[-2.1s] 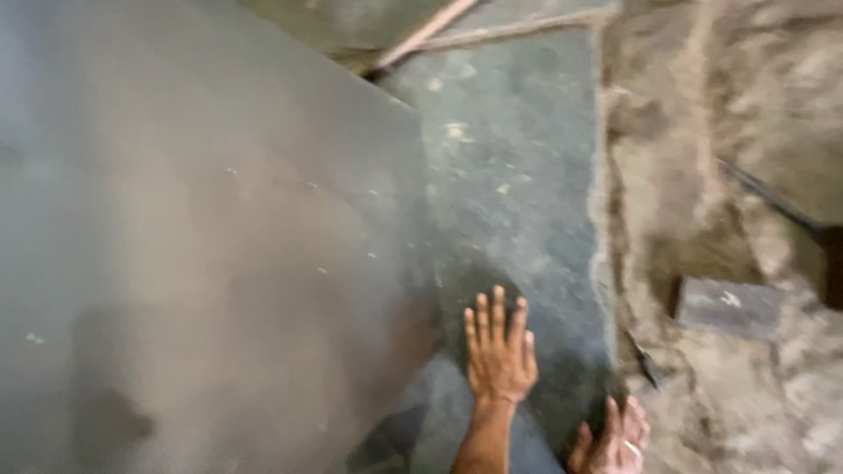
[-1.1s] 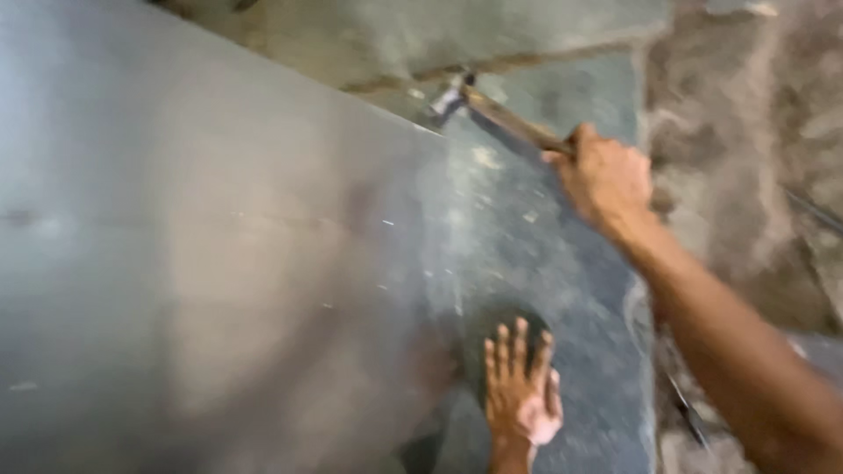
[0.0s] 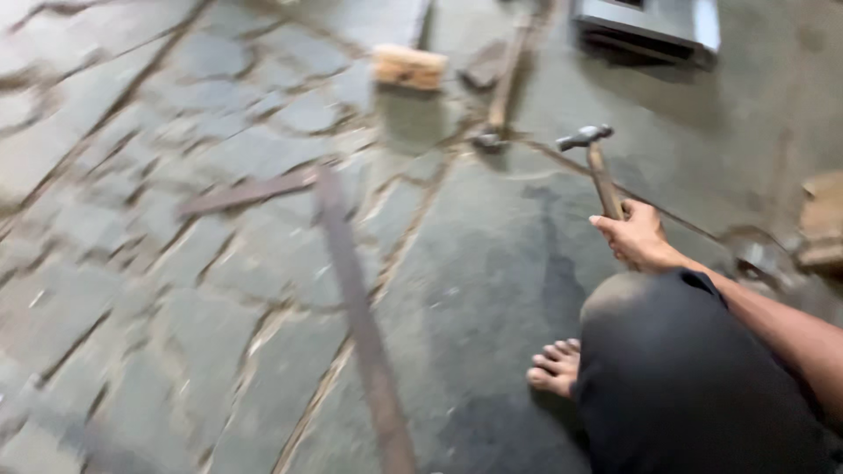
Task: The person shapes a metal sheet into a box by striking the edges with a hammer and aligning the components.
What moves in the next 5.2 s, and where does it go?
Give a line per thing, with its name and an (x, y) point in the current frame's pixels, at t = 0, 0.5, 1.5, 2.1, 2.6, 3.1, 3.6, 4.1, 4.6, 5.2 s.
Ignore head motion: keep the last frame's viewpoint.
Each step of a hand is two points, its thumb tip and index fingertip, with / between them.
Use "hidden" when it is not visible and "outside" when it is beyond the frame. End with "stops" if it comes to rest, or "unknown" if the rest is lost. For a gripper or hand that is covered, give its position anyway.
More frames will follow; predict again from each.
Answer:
ball-peen hammer with dark wooden handle: (606, 191) (631, 118) (723, 196) (723, 196) (723, 196) (723, 196) (723, 196) (723, 196) (723, 196) (671, 237)
small rectangular steel block: hidden (623, 241) (599, 219) (572, 207) (572, 207) (568, 213) (564, 219) (491, 211) hidden hidden
silver sheet-metal tray with cutout: (648, 18) (648, 18) (648, 18) outside outside (523, 188) (504, 218) (464, 251) (466, 250) (469, 259)
left hand: (445, 349)/(455, 335) (493, 340)/(511, 328) (470, 116)/(467, 86) (467, 109)/(461, 75) (435, 105)/(419, 87) (515, 157)/(494, 118) (478, 144)/(462, 162) (445, 172)/(426, 197) (466, 171)/(434, 194) (490, 181)/(451, 203)
right hand: (596, 218)/(609, 219) (635, 122)/(651, 116) (603, 200)/(620, 182) (666, 51)/(677, 55) (719, 23)/(714, 25) (573, 237)/(564, 224) (606, 236)/(621, 170) (541, 221)/(536, 163) (704, 211)/(750, 195) (660, 222)/(645, 206)

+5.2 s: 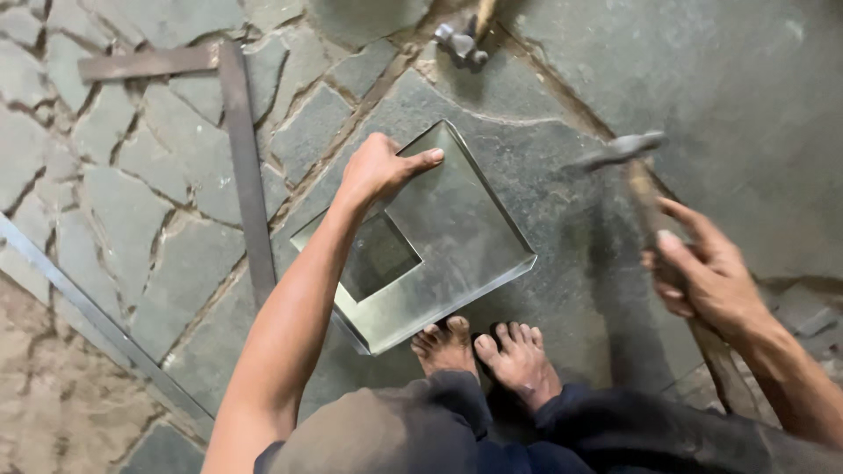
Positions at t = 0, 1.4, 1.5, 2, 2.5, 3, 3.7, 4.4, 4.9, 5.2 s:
ball-peen hammer with dark wooden handle: (674, 263) (585, 249) (595, 233) (580, 225) (572, 216) (572, 208) (546, 270) (570, 251) (557, 239) (622, 217)
silver sheet-metal tray with cutout: (419, 237) (434, 227) (441, 225) (435, 231) (435, 237) (433, 244) (399, 203) (394, 198) (400, 205) (355, 152)
left hand: (439, 157)/(389, 180) (454, 157)/(398, 183) (455, 157)/(402, 183) (451, 158)/(397, 184) (451, 159)/(405, 187) (445, 160)/(401, 187) (418, 134)/(367, 125) (412, 126)/(357, 101) (412, 128)/(364, 126) (273, 103)/(283, 134)
right hand: (666, 241)/(668, 204) (572, 214)/(565, 178) (580, 201)/(572, 164) (563, 193)/(551, 157) (550, 183)/(535, 147) (543, 174)/(529, 135) (562, 295)/(517, 238) (576, 285)/(542, 228) (560, 269)/(532, 218) (603, 229)/(603, 179)

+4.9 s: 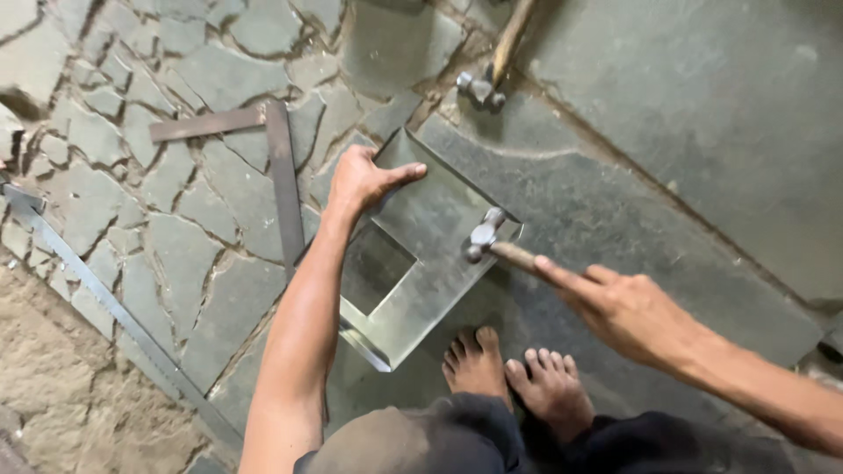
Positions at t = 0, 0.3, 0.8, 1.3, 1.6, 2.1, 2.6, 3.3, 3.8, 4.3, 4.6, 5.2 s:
ball-peen hammer with dark wooden handle: (566, 280) (632, 260) (687, 240) (656, 277) (629, 280) (633, 256) (622, 246) (591, 245) (597, 273) (598, 285) (596, 285) (635, 262)
silver sheet-metal tray with cutout: (408, 248) (368, 196) (409, 254) (421, 269) (434, 270) (434, 267) (440, 271) (435, 278) (410, 260) (407, 249) (407, 256) (412, 185)
left hand: (422, 171)/(378, 170) (293, 158)/(305, 181) (412, 292)/(414, 314) (465, 195)/(418, 207) (461, 189)/(427, 212) (466, 190)/(430, 216) (469, 192)/(432, 217) (464, 199)/(440, 218) (436, 171)/(415, 178) (435, 164)/(409, 166) (404, 160)/(388, 180) (369, 179)/(299, 174)
right hand: (572, 311)/(540, 259) (615, 271)/(611, 220) (655, 241)/(680, 206) (643, 268)/(633, 246) (623, 278)/(616, 232) (614, 245)/(608, 204) (599, 220)/(590, 182) (563, 217)/(551, 180) (605, 291)/(553, 242) (619, 303)/(556, 256) (608, 309)/(561, 254) (621, 254)/(629, 202)

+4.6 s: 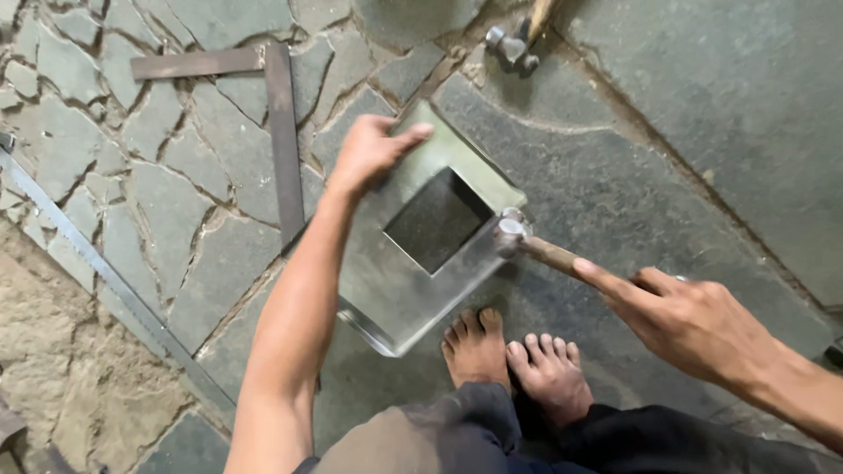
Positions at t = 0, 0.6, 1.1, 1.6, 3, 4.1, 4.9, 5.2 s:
ball-peen hammer with dark wooden handle: (613, 283) (657, 263) (675, 274) (638, 285) (666, 255) (624, 237) (620, 216) (621, 210)
silver sheet-metal tray with cutout: (411, 230) (424, 154) (420, 147) (424, 150) (446, 204) (460, 235) (469, 241) (468, 241)
left hand: (420, 125)/(398, 146) (378, 143)/(299, 128) (465, 266)/(506, 181) (462, 273)/(512, 191) (357, 182)/(360, 174) (462, 120)/(432, 141) stops
right hand: (621, 308)/(581, 247) (644, 254)/(658, 199) (663, 262)/(670, 210) (632, 266)/(621, 221) (654, 227)/(658, 185) (619, 201)/(609, 159) (595, 170)/(582, 132) (597, 185)/(588, 139)

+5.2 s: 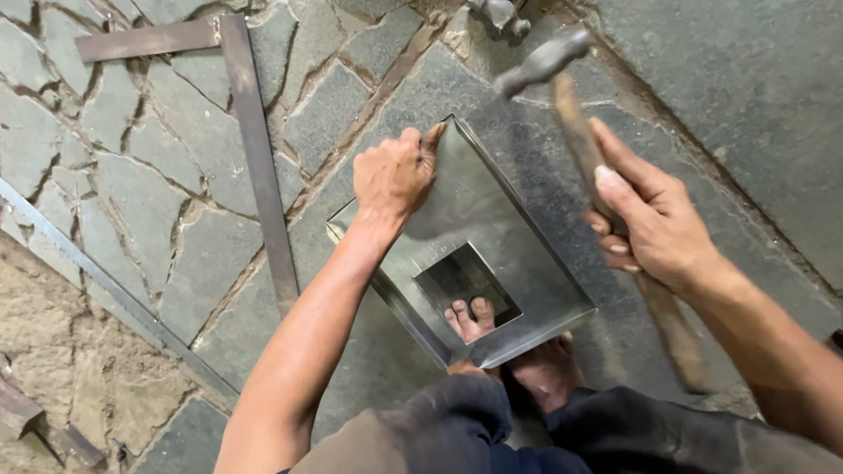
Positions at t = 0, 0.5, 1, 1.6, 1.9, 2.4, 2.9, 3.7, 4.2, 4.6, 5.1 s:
ball-peen hammer with dark wooden handle: (616, 211) (620, 237) (616, 266) (599, 237) (611, 260) (630, 273) (624, 250) (719, 189) (719, 189) (733, 190) (752, 191)
silver sheet-metal tray with cutout: (460, 250) (458, 244) (456, 245) (435, 210) (428, 206) (425, 201) (409, 187) (274, 220) (178, 243) stops
dark iridescent sheet-metal tray with cutout: hidden hidden hidden hidden hidden hidden hidden outside outside outside (387, 236)
left hand: (441, 128)/(411, 154) (435, 128)/(407, 152) (431, 125)/(403, 153) (394, 84)/(369, 113) (382, 77)/(362, 107) (365, 74)/(349, 101) (332, 60)/(319, 91) unknown
right hand: (586, 190)/(575, 138) (592, 219)/(584, 166) (600, 253)/(591, 197) (593, 226)/(587, 167) (603, 238)/(595, 177) (623, 257)/(619, 193) (638, 262)/(640, 204) outside outside (461, 155)/(450, 127) (667, 205)/(727, 152)

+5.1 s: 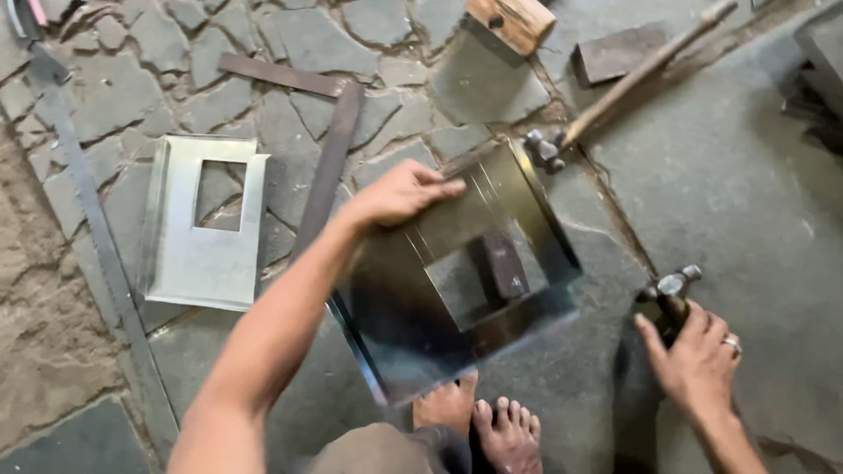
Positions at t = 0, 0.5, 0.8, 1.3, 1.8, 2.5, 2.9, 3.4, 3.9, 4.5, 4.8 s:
ball-peen hammer with dark wooden handle: (685, 345) (681, 363) (622, 374) (614, 392) (608, 392) (570, 365) (560, 344) (608, 357) (594, 366) (655, 345) (638, 354)
dark iridescent sheet-metal tray with cutout: (454, 270) (470, 283) (475, 295) (472, 302) (470, 305) (460, 308) (457, 313) (438, 282) (431, 280) (434, 265) (438, 265)
left hand: (460, 188)/(450, 205) (491, 223)/(442, 231) (502, 236)/(462, 244) (507, 235)/(465, 245) (508, 242)/(467, 247) (506, 246)/(484, 251) (506, 248)/(481, 253) (480, 213)/(457, 219) (458, 197)/(437, 206) (411, 339)/(414, 369) (485, 216)/(436, 194)
right hand: (648, 324)/(696, 296) (678, 333)/(693, 332) (639, 351)/(634, 314) (641, 334)/(632, 302) (626, 328)/(621, 295) (599, 303)/(595, 273) (594, 286)/(586, 255) (628, 320)/(625, 273) (606, 333)/(605, 287) (655, 316)/(669, 276) (637, 321)/(645, 282)

